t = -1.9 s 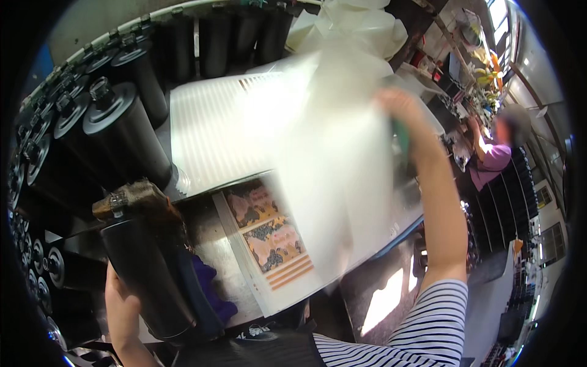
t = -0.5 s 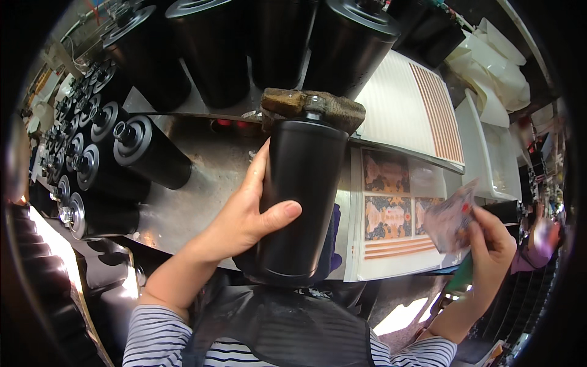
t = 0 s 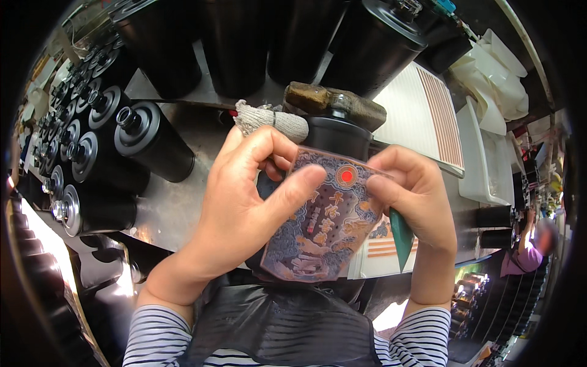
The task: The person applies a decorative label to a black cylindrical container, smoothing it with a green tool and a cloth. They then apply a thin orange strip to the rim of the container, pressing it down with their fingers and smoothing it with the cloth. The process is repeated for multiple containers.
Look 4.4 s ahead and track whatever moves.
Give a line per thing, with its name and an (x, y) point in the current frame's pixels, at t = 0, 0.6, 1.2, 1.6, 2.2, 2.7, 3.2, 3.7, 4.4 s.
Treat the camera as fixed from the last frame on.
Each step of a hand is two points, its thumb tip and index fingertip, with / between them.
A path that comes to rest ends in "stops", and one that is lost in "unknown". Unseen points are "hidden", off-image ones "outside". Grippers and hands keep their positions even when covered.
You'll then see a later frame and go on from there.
black cylindrical bottle: (326, 188) (326, 188) (326, 188) (326, 193) (326, 187) (323, 193) (320, 196) (329, 196) (317, 199)
decorative dragon label: (323, 216) (320, 194) (319, 196) (321, 202) (324, 199) (322, 201) (319, 196) (342, 198) (342, 198)
green plastic scraper: (401, 237) (386, 206) (356, 298) (353, 246) (349, 251) (350, 255) (355, 266) (422, 195) (359, 121)
left hand: (319, 176)/(300, 167) (280, 127)/(288, 153) (278, 261)/(265, 257) (303, 197)/(293, 127) (317, 190)/(300, 125) (312, 198)/(286, 128) (274, 273)/(283, 153) (289, 265)/(287, 178) (284, 273)/(268, 190)
right hand: (370, 177)/(366, 173) (372, 147)/(375, 153) (336, 261)/(344, 263) (344, 214)/(370, 144) (351, 221)/(369, 145) (341, 238)/(366, 148) (334, 272)/(354, 167) (438, 178)/(424, 165) (359, 149)/(353, 124)

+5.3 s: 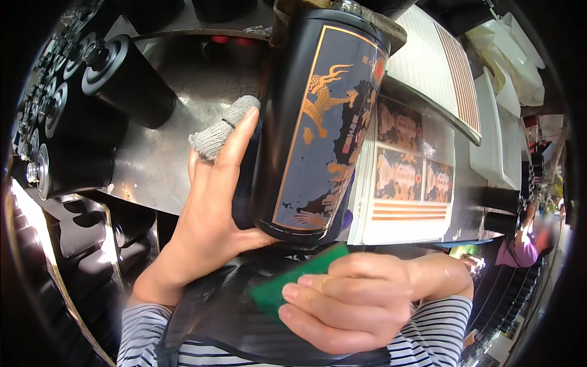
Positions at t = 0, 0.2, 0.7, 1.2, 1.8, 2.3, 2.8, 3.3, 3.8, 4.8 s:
black cylindrical bottle: (319, 124) (307, 125) (318, 123) (306, 123) (303, 121) (304, 125) (308, 119) (313, 128) stops
green plastic scraper: (293, 284) (337, 30) (274, 281) (350, 55) (407, 51) (317, 205) (276, 255) outside (448, 191) (455, 246)
left hand: (282, 222)/(249, 113) (279, 224)/(243, 125) (285, 221)/(253, 121) (283, 217)/(249, 120) (267, 212)/(250, 134) (265, 213)/(254, 130) (269, 210)/(244, 115) (267, 221)/(256, 128) (196, 139)/(208, 89) (419, 211)/(406, 207)
right hand: (306, 274)/(296, 262) (365, 116)/(358, 76) (305, 246)/(309, 234) (377, 92)/(370, 43) (398, 54)/(406, 41) (341, 211)/(339, 204) (331, 214)/(321, 204) (371, 58)/(380, 23) (448, 157)/(446, 152) (421, 192)/(418, 161)

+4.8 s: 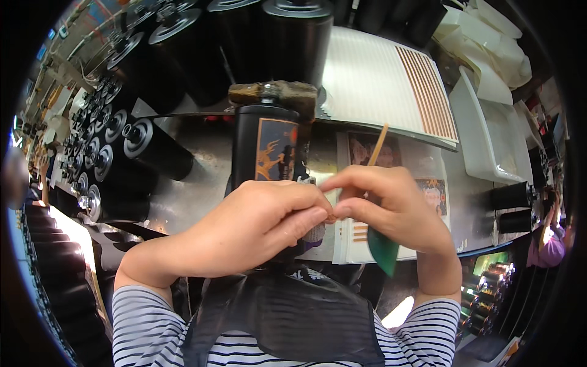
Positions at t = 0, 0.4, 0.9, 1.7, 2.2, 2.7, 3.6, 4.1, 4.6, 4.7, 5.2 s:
green plastic scraper: (383, 250) (353, 204) (326, 157) (326, 155) (327, 156) (329, 160) (341, 163) (351, 167) (364, 168) stops
thin orange strip: (374, 156) (282, 149) (268, 119) (267, 119) (271, 121) (280, 123) (278, 122) (281, 121) (283, 125) (287, 123) (264, 124)
left hand: (322, 219)/(322, 219) (254, 148)/(252, 149) (246, 122)/(235, 127) (248, 113)/(250, 96) (253, 116)/(257, 103) (271, 172)/(250, 121) (269, 180)/(249, 117) (284, 193)/(248, 115) (283, 177)/(315, 140) (293, 181)/(301, 120) (263, 175)/(283, 129)
right hand: (334, 207)/(333, 185) (311, 154)/(317, 152) (294, 124)/(306, 125) (294, 125)/(312, 124) (296, 124)/(313, 125) (295, 124)/(313, 127) (306, 121)/(315, 129) (318, 120)/(323, 125) (337, 114)/(337, 128) (336, 114)/(336, 125) (333, 122)/(338, 131)

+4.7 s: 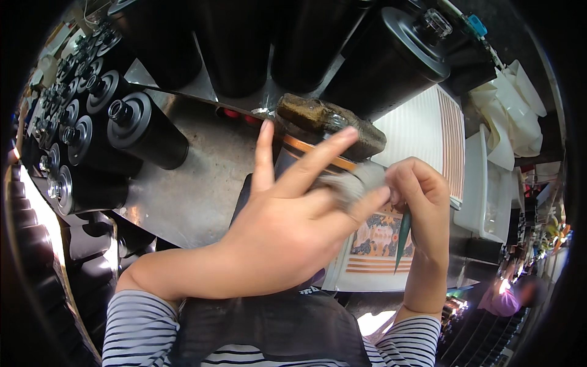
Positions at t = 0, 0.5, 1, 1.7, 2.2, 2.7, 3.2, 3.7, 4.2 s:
black cylindrical bottle: (298, 202) (308, 213) (300, 212) (304, 207) (305, 211) (308, 214) (316, 209) (304, 221) (290, 219)
green plastic scraper: (403, 237) (402, 239) (392, 242) (383, 242) (389, 238) (369, 239) (345, 269) (330, 289) (380, 187)
thin orange strip: (338, 161) (308, 150) (327, 156) (327, 156) (329, 155) (337, 164) (320, 147) stops
left hand: (332, 234)/(367, 176) (300, 219)/(341, 177) (310, 223)/(284, 135) (306, 220)/(280, 132) (313, 219)/(358, 178) (309, 222)/(323, 155) (322, 224)/(331, 148) (290, 212)/(344, 172) (299, 217)/(277, 126)
right hand: (394, 172)/(387, 180) (388, 178)/(386, 185) (377, 177)/(380, 183) (369, 176)/(370, 180) (380, 169)/(374, 174) (354, 168)/(359, 174) (346, 213)/(345, 186) (337, 237)/(347, 200) (387, 166)/(403, 133)

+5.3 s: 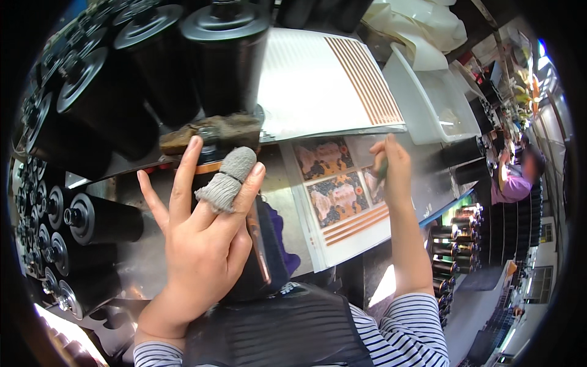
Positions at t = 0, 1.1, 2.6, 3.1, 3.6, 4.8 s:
black cylindrical bottle: (243, 234) (243, 234) (243, 234) (243, 234) (231, 234) (233, 228)
green plastic scraper: (382, 171) (307, 321) hidden hidden (304, 306) (310, 319)
thin orange strip: hidden (262, 302) (275, 285) (246, 288) (263, 289) (249, 291)
left hand: (229, 219)/(257, 175) (241, 308)/(233, 309) (237, 304)/(248, 291) (280, 297)/(285, 287) (253, 306)/(252, 293) (258, 306)/(190, 244)
right hand: (378, 139)/(371, 142) (277, 302)/(283, 291) (268, 288)/(289, 276) (275, 263)/(284, 270) (273, 284)/(279, 277) (283, 292)/(290, 287)

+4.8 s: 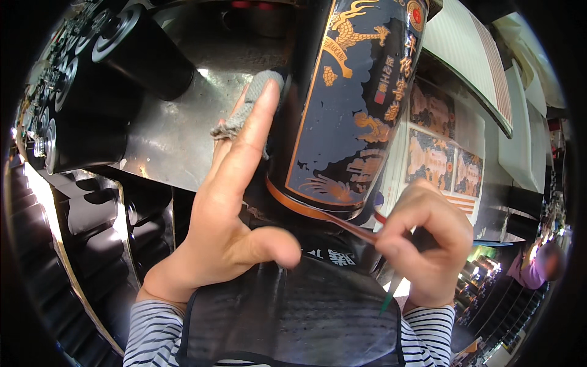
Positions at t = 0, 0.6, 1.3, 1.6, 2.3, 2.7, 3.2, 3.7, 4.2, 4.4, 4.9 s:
black cylindrical bottle: (349, 101) (350, 101) (347, 98) (349, 103) (355, 103) (350, 99) (350, 103) (347, 107) (350, 98) (351, 94) (343, 81)
green plastic scraper: (390, 294) (389, 281) (389, 267) hidden hidden hidden (384, 265) (376, 278) (425, 195) (420, 221) (459, 184)
thin orange strip: (316, 213) (302, 211) (306, 209) (330, 216) (331, 216) (314, 215) (330, 218) (319, 216) (337, 216) stops
left hand: (327, 241)/(267, 94) (311, 242)/(335, 222) (315, 240)/(337, 225) (330, 202)/(323, 123) (328, 210)/(333, 143) (317, 243)/(343, 227) (302, 236)/(301, 196) (306, 212)/(271, 131) (316, 219)/(342, 110) (328, 205)/(325, 60) (285, 236)/(326, 233)
right hand: (370, 235)/(384, 231) (370, 210)/(372, 205) (361, 219)/(372, 211) (367, 212)/(375, 205) (367, 217)/(373, 210) (371, 212)/(372, 209) (359, 218)/(369, 209) (348, 228)/(365, 221) (442, 161)/(422, 159) (434, 207)/(442, 183) (471, 162)/(484, 147)

